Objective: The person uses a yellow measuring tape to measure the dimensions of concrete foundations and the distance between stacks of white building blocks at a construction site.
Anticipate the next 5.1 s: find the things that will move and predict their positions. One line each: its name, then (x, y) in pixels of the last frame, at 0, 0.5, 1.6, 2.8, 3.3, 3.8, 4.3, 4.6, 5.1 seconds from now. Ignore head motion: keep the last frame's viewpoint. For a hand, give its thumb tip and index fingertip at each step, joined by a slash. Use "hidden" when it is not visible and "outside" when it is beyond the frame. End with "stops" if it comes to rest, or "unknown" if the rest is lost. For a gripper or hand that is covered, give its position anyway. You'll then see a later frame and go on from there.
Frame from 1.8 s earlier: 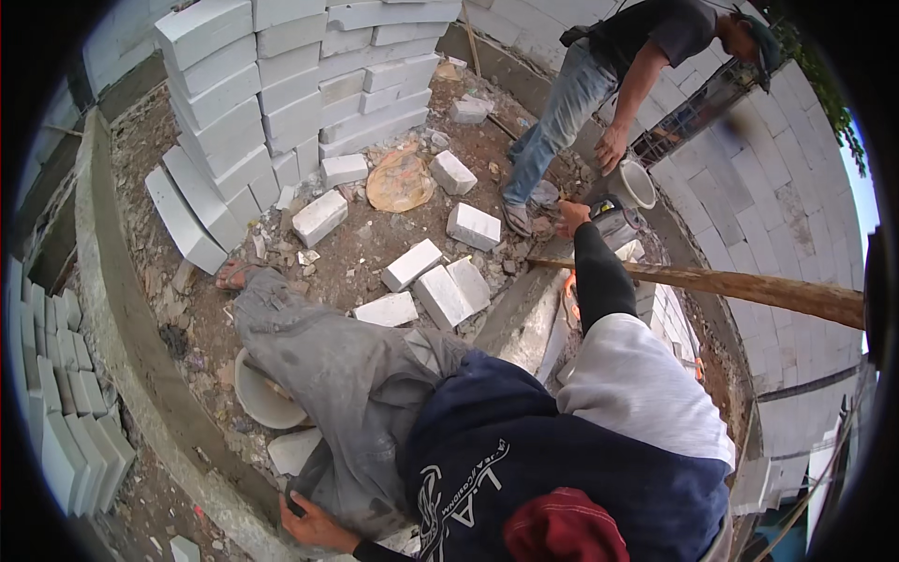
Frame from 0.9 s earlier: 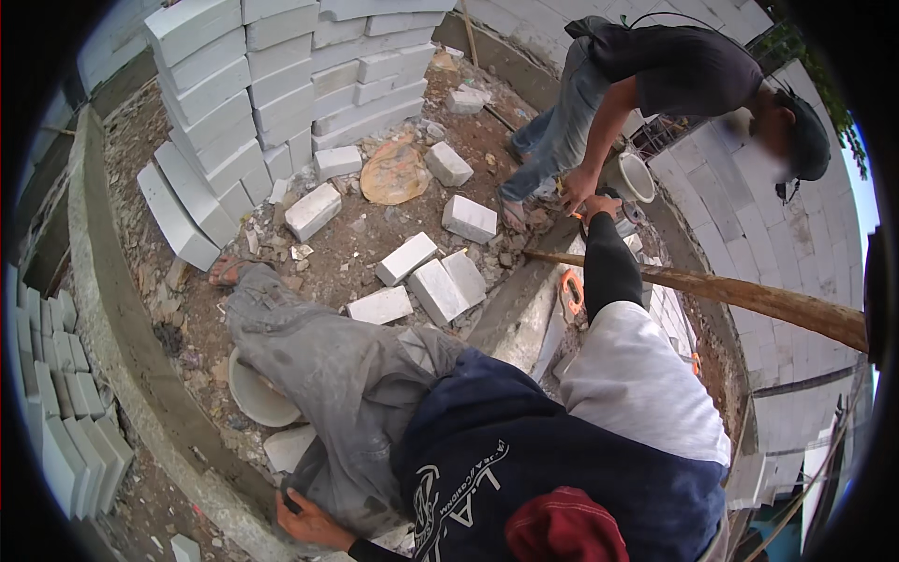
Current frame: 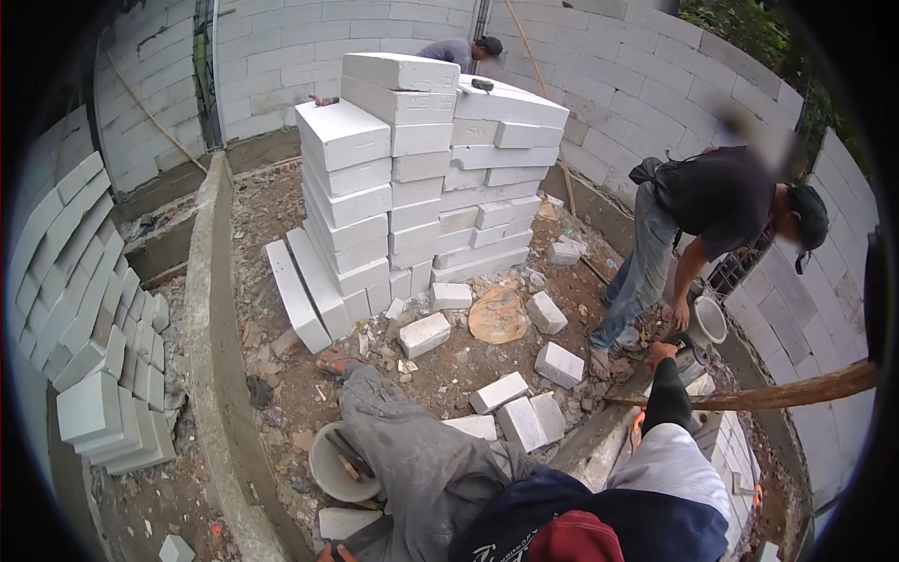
yellow tape measure: hidden hidden (665, 296) (384, 557) outside outside outside (334, 538) outside
left hand: (340, 546)/(330, 551) (338, 550)/(328, 550) (337, 539)/(326, 537) (361, 558)/(378, 537) outside outside outside outside outside
right hand: (655, 340)/(656, 341) (648, 324)/(645, 328) (652, 303)/(667, 287) (358, 536)/(365, 541) (331, 289)/(326, 295) (231, 455)/(243, 461) (288, 547)/(316, 545) (249, 501)/(275, 500) (178, 498)/(201, 497)

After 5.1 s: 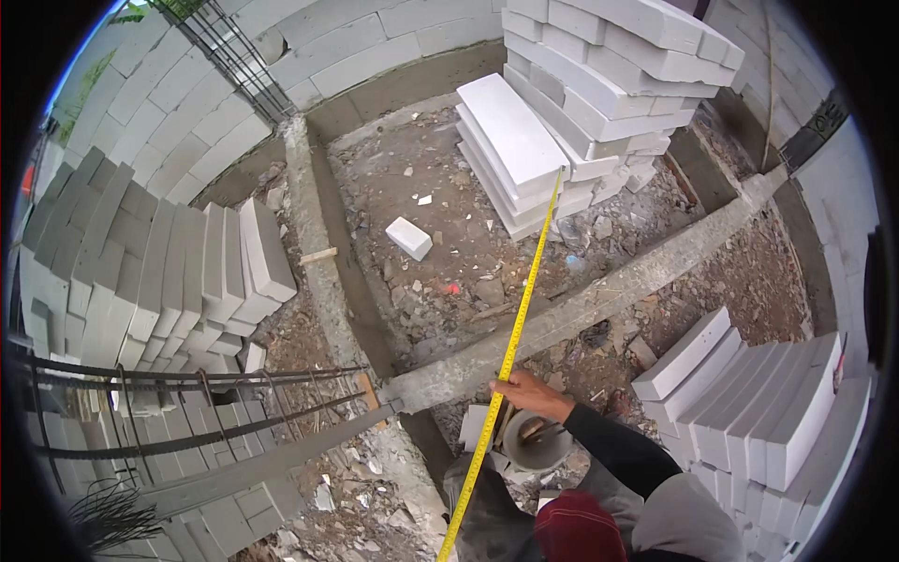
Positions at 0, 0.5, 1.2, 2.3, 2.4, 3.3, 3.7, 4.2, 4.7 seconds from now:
yellow tape measure: (447, 548) outside outside (441, 483) (439, 478) (439, 481) (428, 470) (438, 473) (439, 469)
left hand: (438, 530)/(435, 527) outside (498, 559)/(498, 558) (432, 466)/(442, 468) (429, 464)/(440, 466) (429, 466)/(438, 467) (418, 457)/(427, 459) (427, 454)/(436, 456) (429, 453)/(438, 454)
right hand: (494, 382)/(501, 399) (450, 413)/(458, 422) (384, 321)/(387, 331) (419, 380)/(421, 369) (466, 407)/(467, 395) (610, 467)/(615, 442) stops

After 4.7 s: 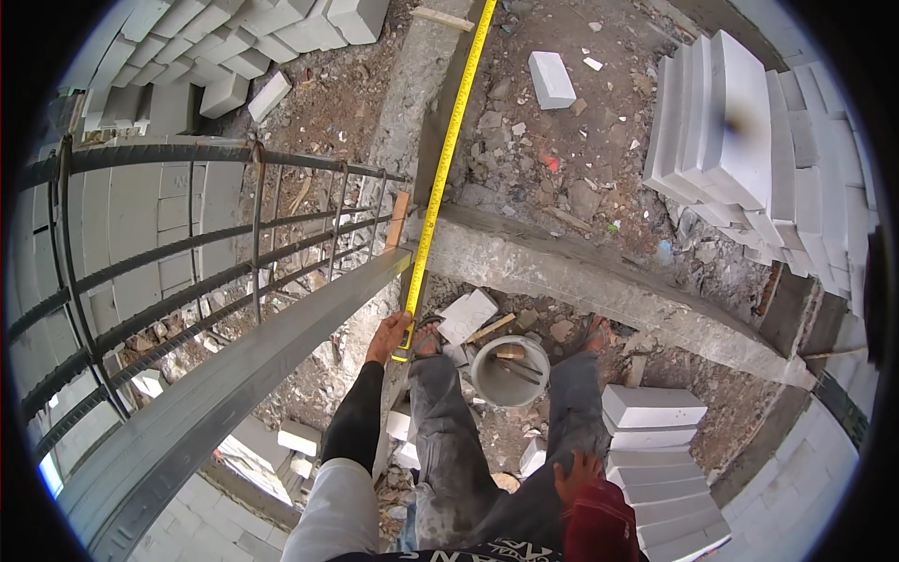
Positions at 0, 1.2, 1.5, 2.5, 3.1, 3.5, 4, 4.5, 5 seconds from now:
left hand: (407, 315)/(413, 320) (403, 315)/(408, 320) (402, 315)/(409, 320) (399, 315)/(404, 320) (391, 313)/(398, 318) (389, 312)/(394, 315) (401, 315)/(406, 321) stops

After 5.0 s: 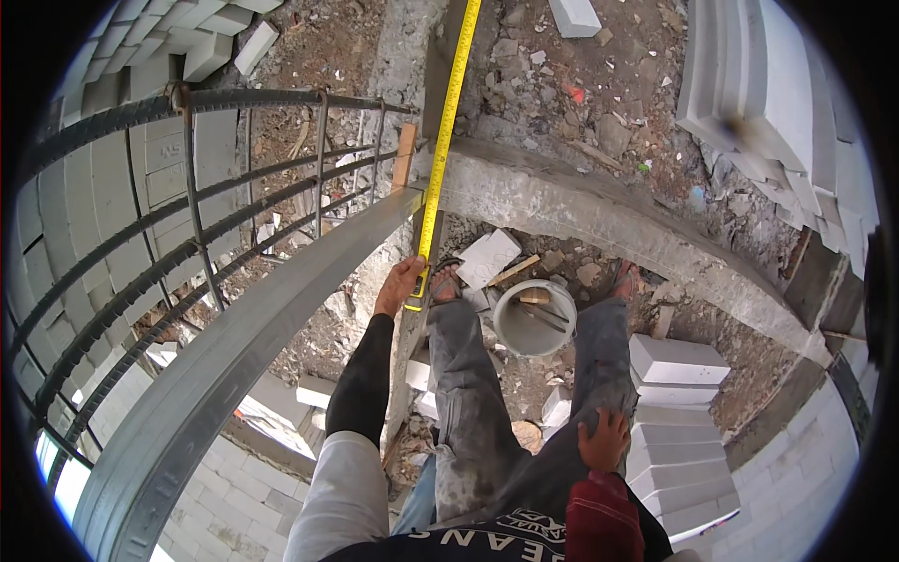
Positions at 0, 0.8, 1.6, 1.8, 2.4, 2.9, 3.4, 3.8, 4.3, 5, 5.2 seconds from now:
yellow tape measure: (419, 285) (418, 288) (581, 398) (585, 455) (601, 498) (673, 531) (697, 536) (749, 504) (772, 522) (800, 505) (794, 499)
left hand: (421, 259)/(427, 264) (424, 261)/(431, 267) (590, 356)/(581, 338) (589, 296)/(584, 307) (699, 173)/(696, 200) (802, 124)/(806, 155) (770, 236)/(768, 230) (786, 219)/(779, 220) (763, 235)/(766, 242) (816, 279)/(814, 284) (843, 308)/(839, 317)
right hand: (584, 426)/(604, 409) (587, 424)/(607, 408) (604, 380)/(590, 367) (589, 446)/(582, 438) (618, 528)/(624, 510) (683, 548)/(687, 535) (711, 561)/(717, 552) (763, 529)/(768, 517) (793, 534)/(799, 522) (805, 511)/(806, 502) (794, 504)/(797, 497)

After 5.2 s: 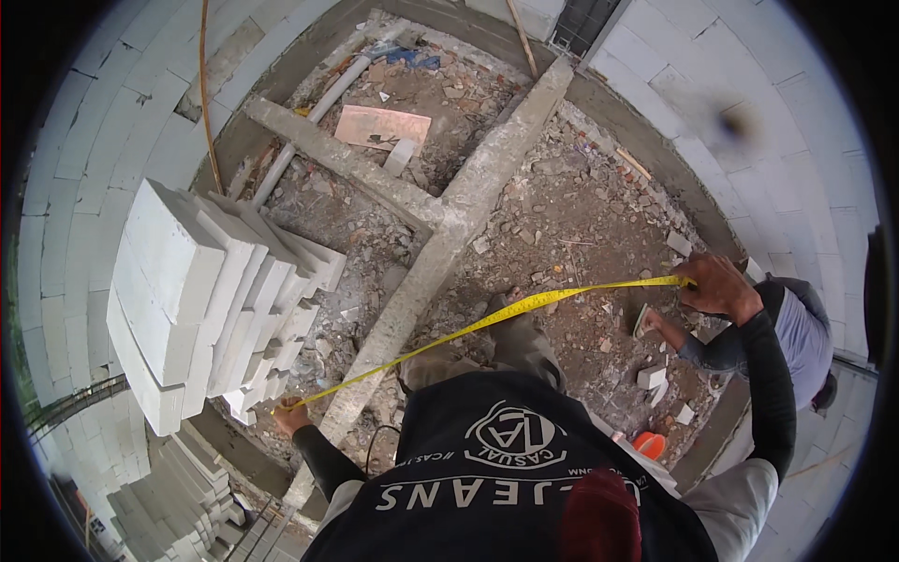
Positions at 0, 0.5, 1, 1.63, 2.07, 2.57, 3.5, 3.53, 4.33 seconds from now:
yellow tape measure: (691, 281) (827, 215) (858, 201) (815, 153) (705, 142) (653, 121) (635, 125) (632, 125) (628, 121)
left hand: (271, 398)/(278, 398) (362, 265)/(364, 268) (468, 167)/(457, 168) (474, 86)/(472, 86) (533, 52)/(534, 54) (526, 147)/(510, 159) (589, 194)/(577, 200) (589, 204)/(576, 210) (587, 174)/(574, 187)
right hand: (692, 294)/(683, 277) (826, 242)/(824, 233) unknown

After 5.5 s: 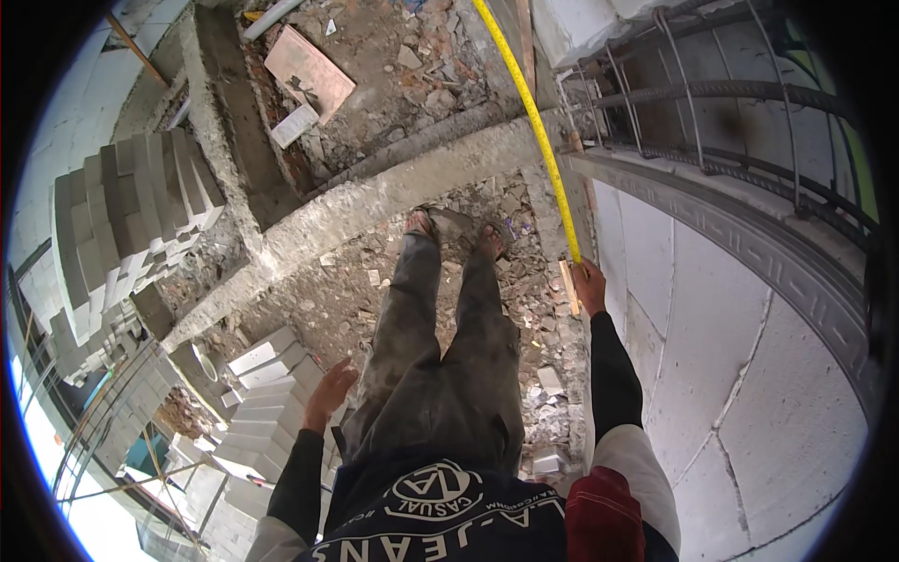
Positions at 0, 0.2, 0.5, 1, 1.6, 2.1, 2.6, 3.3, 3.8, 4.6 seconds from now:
yellow tape measure: (580, 268) (579, 268) (583, 268) (589, 290) (608, 229) (595, 237) (582, 231) (574, 288) (581, 278) (579, 268)
left hand: (352, 374)/(347, 360) (377, 394)/(367, 375) (402, 403)/(386, 373) (385, 354)/(378, 345) (399, 325)/(400, 320) (382, 336)/(383, 331) (386, 323)/(388, 325) (361, 379)/(360, 357) (352, 378)/(350, 365) (347, 381)/(346, 372)
right hand: (575, 264)/(579, 254) (575, 263)/(579, 253) (583, 265)/(586, 255) (567, 282)/(569, 283) (590, 248)/(591, 244) (579, 263)/(582, 250) (585, 263)/(587, 273) (569, 279)/(569, 272) (574, 272)/(576, 264) (577, 262)/(578, 254)

